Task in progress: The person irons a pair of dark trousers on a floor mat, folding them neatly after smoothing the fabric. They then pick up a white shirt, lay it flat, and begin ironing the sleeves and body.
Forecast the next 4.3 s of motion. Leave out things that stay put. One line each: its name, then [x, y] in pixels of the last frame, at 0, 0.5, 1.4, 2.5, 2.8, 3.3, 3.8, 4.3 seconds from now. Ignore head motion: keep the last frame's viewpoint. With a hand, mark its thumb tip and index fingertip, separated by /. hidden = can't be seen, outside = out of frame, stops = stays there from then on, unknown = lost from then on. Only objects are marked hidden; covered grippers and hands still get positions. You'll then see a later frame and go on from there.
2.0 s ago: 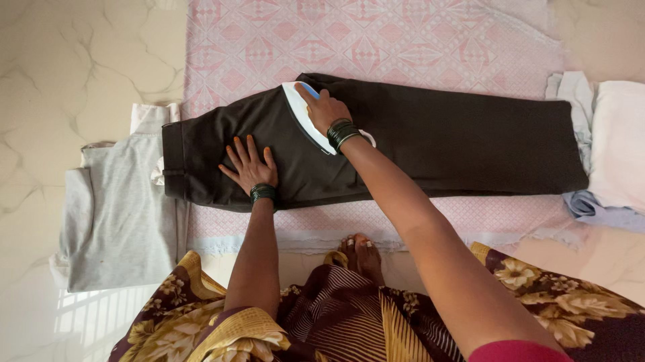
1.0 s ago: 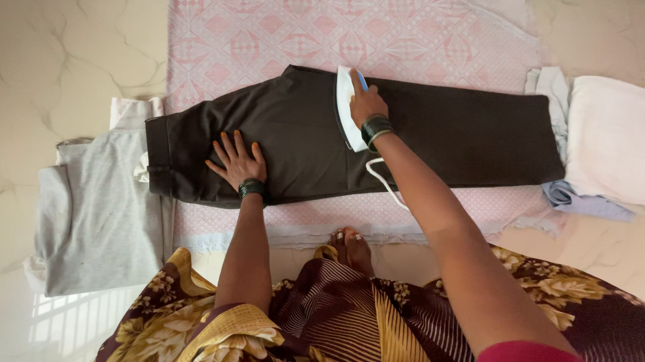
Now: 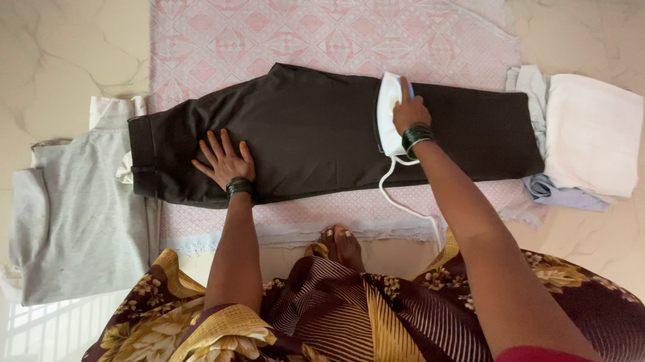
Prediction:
white and blue iron: [393, 114] [393, 133] [446, 137] [425, 119] [498, 133] [406, 150] [459, 144] [428, 150]
left hand: [241, 142]/[220, 130] [243, 142]/[219, 129] [314, 146]/[301, 128] [333, 140]/[326, 119] [333, 137]/[323, 116] [332, 138]/[320, 117] [327, 141]/[311, 121] [327, 141]/[311, 121]
right hand: [397, 103]/[405, 77] [392, 114]/[408, 103] [436, 124]/[449, 96] [421, 113]/[425, 79] [493, 125]/[518, 93] [397, 139]/[404, 105] [459, 134]/[469, 103] [427, 135]/[438, 102]

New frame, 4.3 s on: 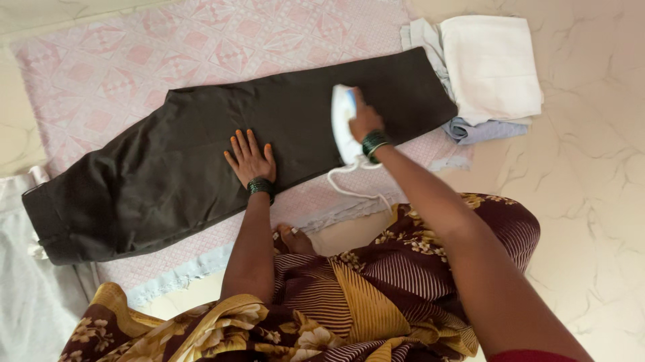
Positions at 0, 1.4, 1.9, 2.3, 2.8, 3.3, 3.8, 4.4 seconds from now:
white and blue iron: [347, 125] [256, 124] [343, 96] [392, 114] [388, 123] stops
dark trousers: [239, 136] [239, 136] [239, 136] [239, 136] [234, 152] [243, 142] [200, 100] [268, 132]
left hand: [266, 144]/[247, 130] [230, 148]/[210, 136] [229, 150]/[209, 139] [220, 156]/[205, 146] [124, 220]/[114, 263] [89, 190]/[98, 188] [71, 115]/[79, 94] [157, 207]/[161, 223]
right hand: [356, 117]/[356, 85] [269, 121]/[253, 95] [355, 94]/[355, 62] [397, 111]/[404, 79] [272, 198]/[250, 182] [245, 184]/[223, 181] [298, 89]/[285, 78] [321, 158]/[310, 156]

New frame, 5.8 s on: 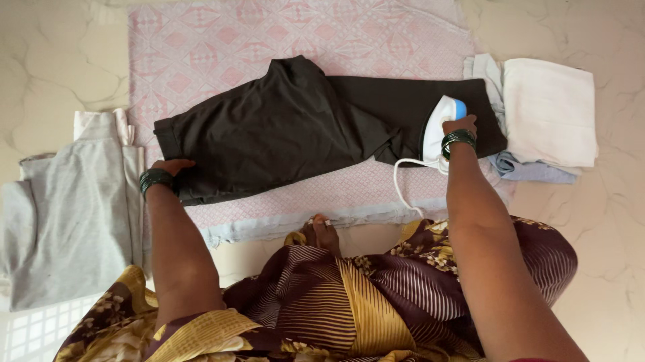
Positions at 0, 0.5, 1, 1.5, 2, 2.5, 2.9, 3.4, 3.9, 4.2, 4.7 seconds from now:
white and blue iron: [443, 131] [440, 132] [440, 132] [440, 132] [440, 132] [440, 132] [440, 132] [445, 136] [424, 145] [347, 122] [243, 143]
dark trousers: [328, 123] [325, 125] [330, 120] [306, 124] [309, 132] [349, 128] [357, 124] [337, 137] stops
left hand: [193, 164]/[176, 169] [203, 150]/[190, 163] [217, 157]/[192, 158] [153, 163]/[158, 156] [142, 142]/[122, 99] [307, 138]/[305, 126] [244, 132]/[222, 128] [302, 137]/[287, 116] [316, 156]/[312, 139] [258, 139]/[256, 131] [281, 173]/[239, 168]
right hand: [447, 126]/[467, 122] [365, 103]/[374, 81] [282, 156]/[283, 138] [259, 174]/[260, 158] [264, 165]/[268, 155] [319, 122]/[306, 127] [313, 146]/[309, 147] [422, 109]/[448, 94] [427, 131]/[454, 123] [354, 112]/[363, 90] [249, 141]/[234, 113]

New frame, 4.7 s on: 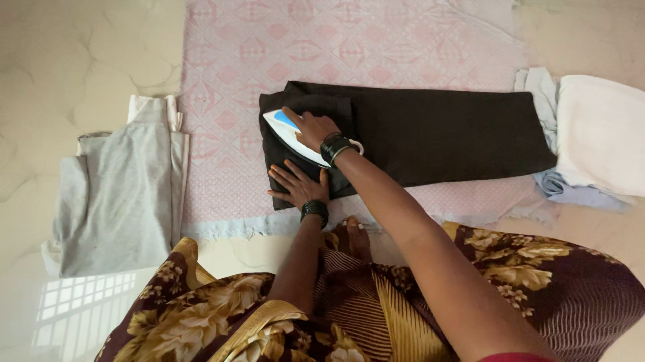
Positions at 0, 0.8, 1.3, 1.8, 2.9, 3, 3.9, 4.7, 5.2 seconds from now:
white and blue iron: [297, 138] [290, 148] [297, 142] [332, 116] [346, 178] [350, 184] [289, 170] [318, 182] [467, 157]
left hand: [324, 169]/[283, 160] [212, 147]/[216, 150] [282, 145]/[275, 135] [288, 149]/[276, 133] [260, 159]/[255, 156] [252, 163]/[250, 163] [267, 163]/[258, 153] [266, 156]/[258, 154] [271, 148]/[260, 152]
right hand: [298, 134]/[285, 105] [283, 138]/[286, 106] [294, 135]/[299, 106] [331, 105]/[338, 77] [346, 173]/[340, 149] [350, 179]/[341, 156] [285, 164]/[281, 134] [309, 174]/[301, 144] [458, 138]/[478, 123]

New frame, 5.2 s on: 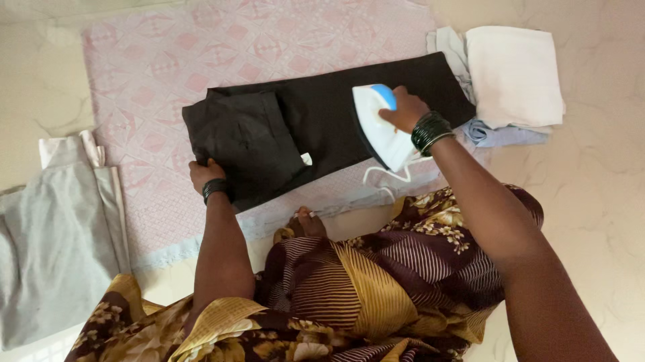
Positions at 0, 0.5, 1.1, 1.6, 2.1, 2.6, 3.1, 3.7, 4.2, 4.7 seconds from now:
white and blue iron: [385, 126] [362, 128] [291, 142] [363, 109] [412, 103] [424, 120] [453, 112] [418, 98] [423, 121] [431, 167]
dark trousers: [326, 123] [297, 130] [284, 132] stops
left hand: [212, 159]/[202, 164] [169, 167]/[159, 171] [262, 135]/[257, 118] [260, 136]/[252, 120] [260, 137]/[253, 120] [263, 139]/[256, 122] [271, 135]/[260, 116] [308, 146]/[298, 126] [309, 152]/[299, 132] [311, 159]/[299, 134]
right hand: [382, 112]/[398, 95] [357, 121]/[373, 101] [295, 148]/[289, 114] [363, 113]/[369, 79] [413, 103]/[426, 71] [425, 122]/[434, 89] [458, 115]/[474, 78] [424, 100]/[434, 67] [427, 122]/[440, 90] [442, 162]/[460, 135]

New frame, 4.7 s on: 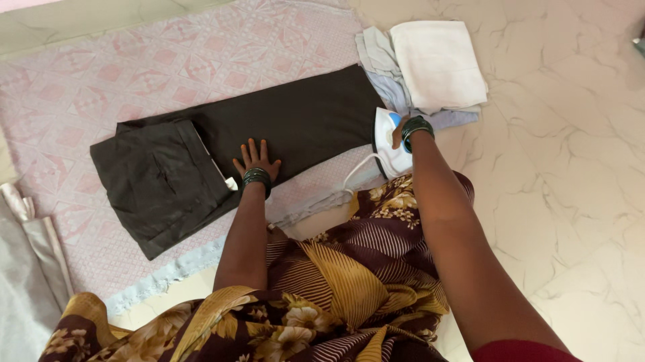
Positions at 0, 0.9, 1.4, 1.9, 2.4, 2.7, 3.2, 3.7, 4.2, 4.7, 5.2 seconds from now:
white and blue iron: [391, 143] [404, 140] [413, 133] stops
dark trousers: [243, 147] [243, 147] [266, 144] [270, 138] [309, 123] [309, 122] [313, 120] [255, 141] [247, 143] [247, 140] [274, 120]
left hand: [280, 161]/[263, 140] [280, 166]/[263, 141] [153, 171]/[125, 168] [162, 156]/[138, 146] [253, 121]/[238, 110] [245, 142]/[227, 147] [263, 142]/[245, 144] [183, 165]/[169, 164] [280, 137]/[258, 117] [248, 129]/[247, 110] [110, 147]/[95, 109]
right hand: [401, 140]/[412, 113] [406, 141]/[423, 118] [355, 117]/[369, 93] [270, 128]/[272, 117] [311, 110]/[319, 113] [309, 121]/[311, 106] [323, 123]/[331, 109] [271, 145]/[273, 127] [331, 129]/[351, 111] [321, 115]/[321, 96] [403, 72]/[403, 52]

